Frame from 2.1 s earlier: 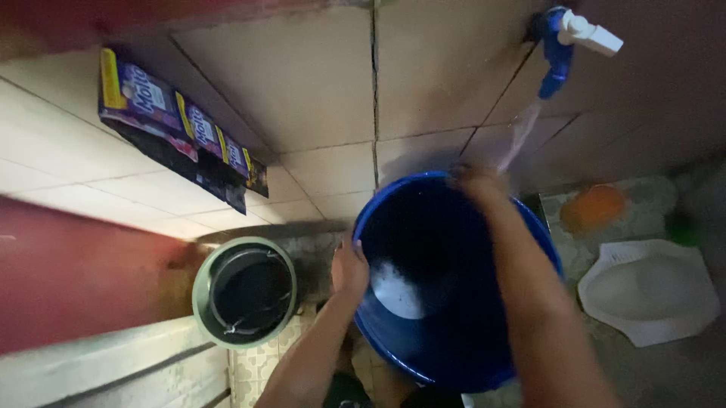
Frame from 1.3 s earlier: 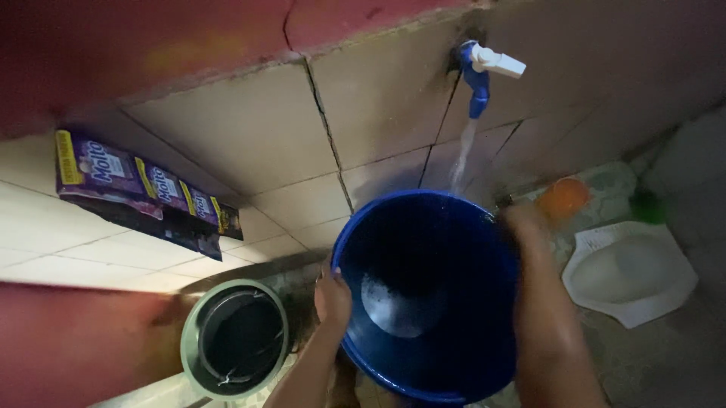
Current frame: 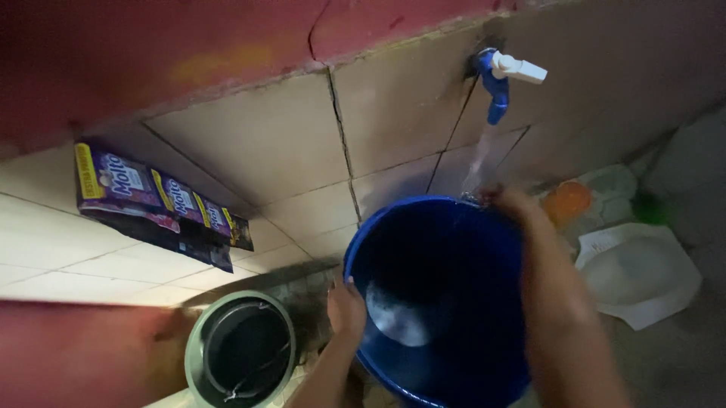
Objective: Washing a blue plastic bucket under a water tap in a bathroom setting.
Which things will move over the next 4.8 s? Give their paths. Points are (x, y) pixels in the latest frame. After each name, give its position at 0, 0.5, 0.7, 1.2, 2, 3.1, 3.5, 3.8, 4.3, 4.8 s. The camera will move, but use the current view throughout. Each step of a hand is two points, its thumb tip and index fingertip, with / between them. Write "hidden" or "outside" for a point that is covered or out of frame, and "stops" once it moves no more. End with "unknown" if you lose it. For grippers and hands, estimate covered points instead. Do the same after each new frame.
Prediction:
blue plastic bucket: (437, 301) (436, 302) (435, 307) (441, 315) (463, 316) (451, 304) (456, 297) (461, 301) (455, 298) (456, 302)
small dark scouring pad: (481, 198) (484, 202) (489, 214) (513, 246) (504, 220) hidden hidden hidden hidden hidden
left hand: (349, 277)/(337, 267) (344, 276)/(332, 265) (342, 283)/(330, 270) (347, 288)/(327, 280) (361, 296)/(329, 290) (509, 262)/(479, 241) (525, 244)/(512, 240) (529, 245)/(511, 240) (536, 259)/(524, 255) (528, 262)/(520, 261)
right hand: (489, 197)/(486, 192) (485, 203)/(484, 195) (481, 214)/(489, 208) (509, 256)/(518, 231) (514, 243)/(505, 226) (495, 238)/(482, 206) (508, 213)/(491, 195) (441, 199)/(431, 189) (428, 196)/(421, 179) (452, 214)/(436, 182)

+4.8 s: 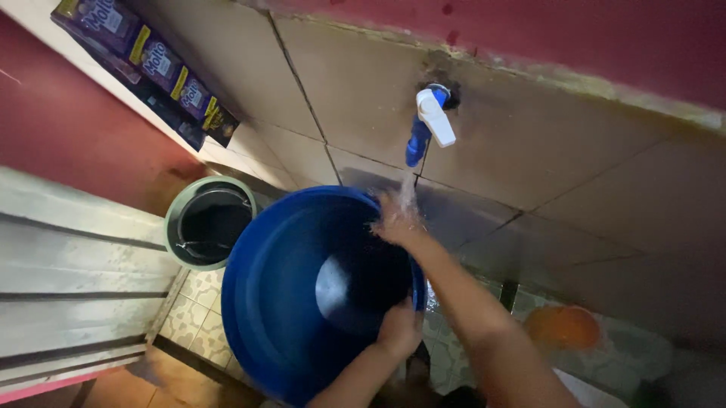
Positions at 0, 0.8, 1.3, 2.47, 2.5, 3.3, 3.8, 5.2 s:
blue plastic bucket: (322, 295) (316, 293) (317, 288) (319, 294) (318, 295) (328, 304) (324, 304) (336, 307)
left hand: (415, 316)/(412, 311) (351, 328)/(342, 301) (234, 305)/(214, 290) (255, 269)/(221, 243) (255, 268)/(219, 243) (259, 267)/(232, 241) (378, 296)/(373, 273) (273, 292)/(237, 267)
right hand: (371, 225)/(378, 192) (385, 211)/(388, 202) (385, 215)/(379, 190) (387, 222)/(379, 196) (390, 227)/(382, 200) (424, 278)/(425, 260) (418, 260)/(419, 249) (396, 250)/(402, 222)

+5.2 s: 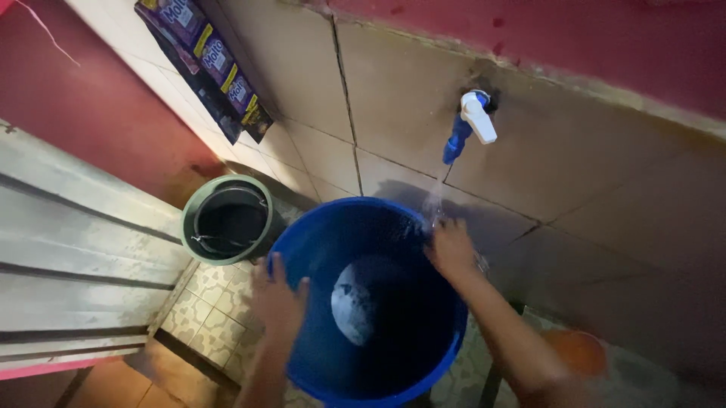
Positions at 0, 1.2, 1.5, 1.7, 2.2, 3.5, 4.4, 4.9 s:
blue plastic bucket: (368, 300) (359, 296) (355, 297) (355, 297) (353, 294) (352, 295) (356, 297) (356, 301)
small dark scouring pad: (479, 262) (394, 205) (374, 191) (342, 189) (454, 245) hidden hidden (461, 263)
left hand: (306, 281)/(274, 253) (276, 273)/(257, 243) (275, 279)/(254, 248) (266, 283)/(253, 248) (268, 275)/(256, 243) (266, 283)/(252, 246) stops
right hand: (427, 248)/(435, 222) (412, 248)/(438, 239) (315, 212)/(340, 201) (293, 234)/(307, 208) (452, 270)/(454, 248) (356, 202)/(346, 188) (439, 247)/(437, 228) (458, 286)/(460, 264)

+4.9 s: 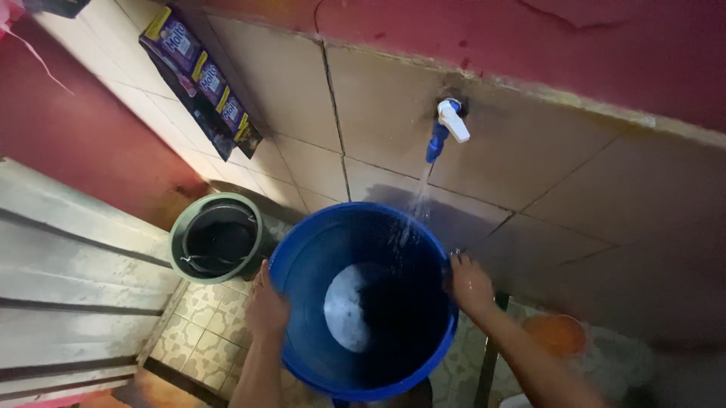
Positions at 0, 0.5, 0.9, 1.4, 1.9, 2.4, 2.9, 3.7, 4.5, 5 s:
small dark scouring pad: (456, 256) (445, 248) (454, 242) (458, 249) hidden hidden hidden (442, 243) (456, 246) (458, 249)
left hand: (278, 293)/(261, 259) (278, 294)/(261, 259) (277, 295)/(259, 261) (271, 291)/(257, 259) (273, 288)/(260, 257) (275, 286)/(258, 257) (270, 290)/(256, 257) (312, 283)/(311, 253) (407, 160)/(409, 154) (479, 137)/(465, 103)
right hand: (456, 277)/(455, 257) (443, 268)/(447, 247) (408, 230)/(418, 213) (413, 240)/(419, 219) (428, 237)/(424, 224) (377, 220)/(379, 190) (420, 235)/(419, 217) (433, 270)/(443, 245) (442, 276)/(452, 249) (445, 277)/(453, 251)

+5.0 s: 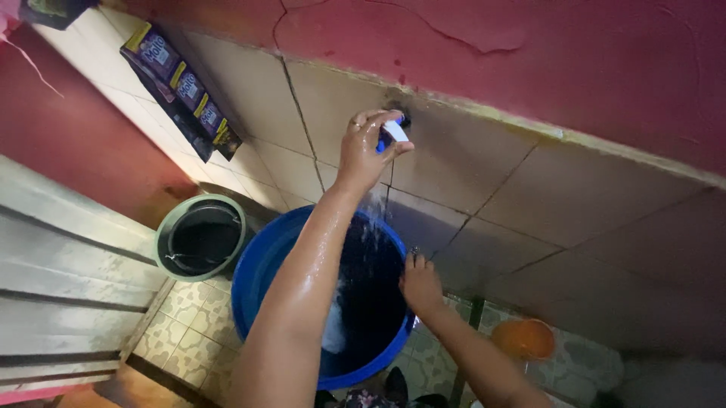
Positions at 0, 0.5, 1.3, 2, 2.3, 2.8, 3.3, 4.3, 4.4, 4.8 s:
blue plastic bucket: (323, 296) (323, 295) (324, 296) (325, 294) (322, 291) (310, 292) (305, 289) (303, 289) (307, 289) (310, 290)
small dark scouring pad: (415, 253) (415, 253) (415, 252) (415, 251) (411, 254) (354, 245) (295, 236) (303, 214) (325, 210) hidden
left hand: (411, 145)/(398, 114) (429, 136)/(395, 123) (358, 226)/(344, 202) (345, 248)/(334, 223) (282, 253)/(273, 229) (237, 262)/(237, 246) (237, 269)/(236, 246) stops
right hand: (402, 278)/(411, 254) (401, 280)/(412, 255) (404, 277)/(413, 252) (408, 272)/(414, 252) (401, 273)/(409, 249) (356, 227)/(381, 210) (271, 235)/(261, 214) (273, 227)/(274, 217) (298, 217)/(295, 202) (357, 227)/(363, 206)

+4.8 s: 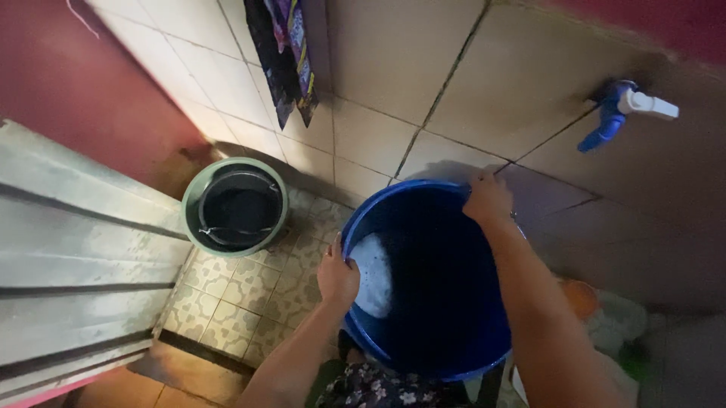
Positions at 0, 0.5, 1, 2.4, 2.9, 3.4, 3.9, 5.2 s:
small dark scouring pad: hidden hidden hidden (457, 209) (442, 170) (465, 199) (392, 199) (503, 214)
left hand: (348, 259)/(337, 231) (347, 260)/(342, 235) (352, 259)/(338, 236) (350, 260)/(338, 229) (351, 258)/(337, 229) (357, 242)/(334, 208) (353, 236)/(350, 215) (425, 195)/(425, 168)
right hand: (472, 204)/(475, 179) (486, 219)/(490, 196) (480, 217)/(487, 194) (427, 197)/(419, 178) (430, 193)/(431, 176) (434, 190)/(434, 178) (358, 211)/(361, 199) (498, 222)/(498, 209)

